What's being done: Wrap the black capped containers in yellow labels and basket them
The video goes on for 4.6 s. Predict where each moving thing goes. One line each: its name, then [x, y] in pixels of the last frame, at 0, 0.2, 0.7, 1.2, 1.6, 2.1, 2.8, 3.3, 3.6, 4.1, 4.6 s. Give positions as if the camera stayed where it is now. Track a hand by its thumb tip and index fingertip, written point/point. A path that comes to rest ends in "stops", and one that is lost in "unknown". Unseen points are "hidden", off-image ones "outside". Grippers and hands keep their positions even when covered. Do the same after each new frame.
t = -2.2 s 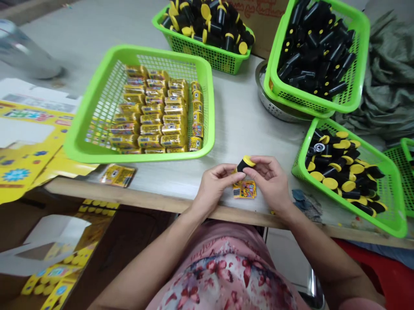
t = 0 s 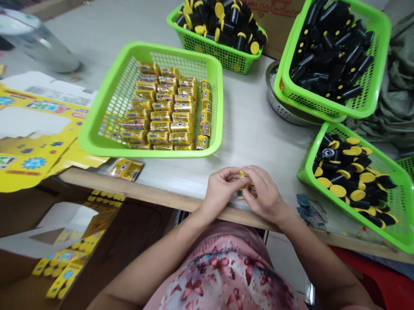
black container with yellow cap: [244, 176] [237, 176] [238, 179] [191, 67] [187, 76] stops
yellow printed label sleeve: [244, 179] [237, 177] [238, 179] [191, 67] [186, 76] stops
black container with yellow cap: hidden hidden hidden hidden hidden hidden hidden hidden hidden [356, 132] [281, 169]
yellow printed label sleeve: hidden hidden hidden hidden hidden [248, 191] [248, 191] [255, 182] [253, 182] [254, 182] [253, 187]
left hand: [254, 180]/[247, 173] [246, 177]/[244, 171] [247, 183]/[241, 162] [238, 173]/[243, 171] [240, 175]/[245, 173] [237, 168]/[239, 163] [240, 177]/[238, 171] [259, 183]/[257, 187] [257, 182]/[247, 182] [254, 182]/[250, 183] [256, 191]/[246, 191]
right hand: [248, 187]/[241, 168] [247, 188]/[237, 169] [258, 184]/[235, 176] [192, 70]/[190, 65] [182, 64]/[186, 68] [312, 204]/[312, 201] [258, 194]/[249, 187] [264, 188]/[260, 176] [352, 145]/[345, 141] [349, 138]/[354, 129] [286, 173]/[283, 161]

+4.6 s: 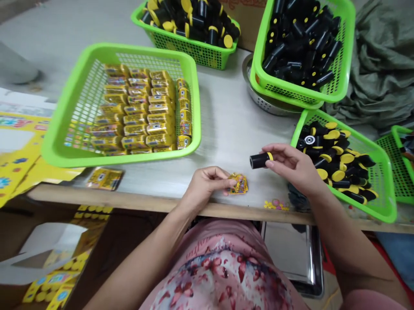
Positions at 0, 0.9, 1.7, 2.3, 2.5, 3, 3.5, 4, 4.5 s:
black container with yellow cap: [261, 160] [242, 168] [237, 169] [238, 169] [234, 164] [228, 175] [230, 168] [232, 171] [229, 175]
yellow printed label sleeve: [237, 182] [233, 175] [229, 175] [227, 175] [227, 171] [228, 178] [229, 170] [231, 173] [229, 177]
left hand: [239, 184]/[229, 186] [241, 181]/[237, 173] [238, 179]/[233, 169] [239, 180]/[233, 170] [235, 173]/[232, 165] [230, 169]/[236, 172] [238, 172]/[230, 163] [231, 165]/[239, 170] [236, 173]/[232, 168]
right hand: [265, 163]/[262, 152] [248, 170]/[242, 160] [245, 171]/[233, 163] [244, 171]/[235, 162] [240, 165]/[236, 147] [238, 172]/[229, 157] [232, 174]/[238, 151] [233, 182]/[236, 154] [231, 184]/[227, 160]

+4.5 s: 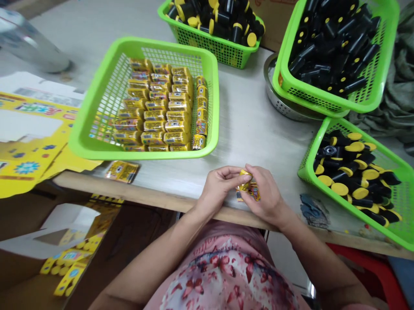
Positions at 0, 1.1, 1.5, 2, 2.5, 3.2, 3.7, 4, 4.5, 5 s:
black container with yellow cap: [245, 180] [199, 134] [199, 139] stops
yellow printed label sleeve: [244, 182] [199, 134] [199, 139] stops
black container with yellow cap: hidden hidden hidden hidden hidden hidden hidden [354, 134] [272, 173] [266, 179]
yellow printed label sleeve: [250, 193] [250, 193] [250, 193] [250, 193] [250, 193] [254, 182] [250, 182] [244, 176] [248, 181] [250, 184]
left hand: [253, 179]/[247, 173] [225, 187]/[230, 180] [220, 181]/[224, 175] [239, 190]/[238, 175] [250, 203]/[266, 178] [260, 183]/[252, 192] [254, 184]/[246, 183] [251, 183]/[245, 183] [250, 188]/[246, 186] [252, 190]/[250, 188]
right hand: [245, 189]/[246, 166] [205, 132]/[191, 135] [215, 130]/[201, 125] [320, 212]/[318, 208] [275, 205]/[266, 198] [275, 188]/[271, 175] [361, 138]/[363, 131] [354, 137]/[357, 133] [281, 172]/[270, 167] [272, 177]/[268, 170]

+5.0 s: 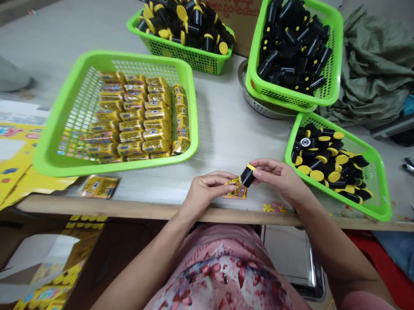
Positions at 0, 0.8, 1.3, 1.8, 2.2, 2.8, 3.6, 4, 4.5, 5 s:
black container with yellow cap: [248, 176] [230, 176] [231, 177] [235, 177] [230, 181] [207, 158] [180, 131] [183, 129] stops
yellow printed label sleeve: [235, 183] [227, 179] [229, 179] [235, 179] [230, 183] [207, 159] [180, 131] [183, 129] stops
left hand: [236, 188]/[234, 186] [234, 179]/[234, 174] [240, 182]/[233, 173] [232, 171]/[241, 179] [235, 178]/[234, 177] [231, 185]/[229, 169] [210, 173]/[221, 170] [211, 168]/[215, 163] [224, 181]/[223, 177] [229, 185]/[228, 186]
right hand: [252, 173]/[249, 167] [237, 179]/[234, 174] [234, 172]/[240, 168] [233, 187]/[236, 160] [232, 191]/[229, 166] [236, 188]/[206, 181] [182, 134]/[168, 119] [243, 184]/[239, 181] [239, 191]/[238, 194] [241, 190]/[238, 188]

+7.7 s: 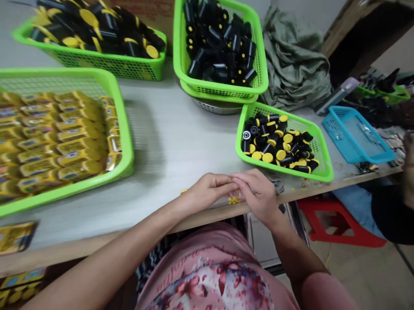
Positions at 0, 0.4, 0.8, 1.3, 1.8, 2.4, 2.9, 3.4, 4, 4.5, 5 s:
black container with yellow cap: hidden [274, 121] [273, 112] [182, 170] [175, 173] [182, 176] [176, 190] [194, 172] [186, 170] [178, 175] [181, 174]
yellow printed label sleeve: hidden [188, 189] [175, 193] [169, 187] [165, 184] [154, 189] [167, 178] [172, 180] [173, 181] [163, 186] [168, 186]
left hand: [241, 189]/[242, 194] [192, 189]/[194, 188] [177, 194]/[179, 191] [171, 190]/[175, 180] [174, 186]/[174, 178] [159, 176]/[160, 182] [160, 177]/[173, 178] [168, 182]/[168, 179] [171, 182]/[172, 178] [179, 186]/[174, 178] [183, 186]/[177, 179]
right hand: [238, 181]/[228, 178] [270, 124]/[273, 118] [265, 113]/[269, 107] [181, 160]/[184, 160] [176, 170]/[187, 164] [178, 173]/[185, 162] [173, 185]/[177, 180] [193, 165]/[193, 160] [189, 167]/[194, 160] [180, 172]/[188, 166] [181, 171]/[189, 167]

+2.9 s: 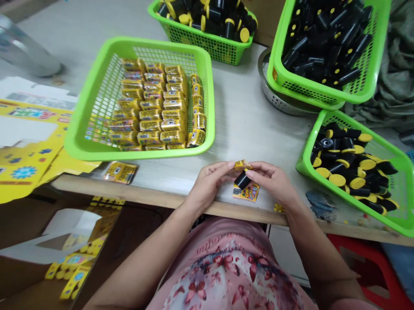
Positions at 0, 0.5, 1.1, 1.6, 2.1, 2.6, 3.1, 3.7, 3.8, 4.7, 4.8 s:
black container with yellow cap: [243, 179] [264, 168] [257, 163] [250, 166] [250, 166] [244, 173] [244, 177] [244, 172] [244, 172] [243, 176] [241, 176]
yellow printed label sleeve: [240, 165] [242, 169] [243, 170] [234, 171] [236, 172] [239, 179] [241, 178] [242, 174] [242, 173] [242, 177] [240, 178]
left hand: [238, 164]/[242, 167] [240, 170]/[237, 166] [243, 170]/[241, 166] [249, 176]/[241, 166] [250, 177]/[243, 168] [248, 172]/[247, 174] [254, 184]/[249, 174] [252, 179]/[247, 170] [251, 177]/[245, 168] [247, 172]/[245, 174] [249, 175]/[244, 170]
right hand: [245, 174]/[244, 170] [269, 162]/[264, 155] [265, 162]/[265, 156] [256, 164]/[257, 160] [255, 164]/[258, 161] [251, 175]/[249, 162] [249, 171]/[254, 165] [248, 172]/[248, 165] [247, 170]/[249, 159] [243, 185]/[247, 158] [242, 185]/[244, 161]

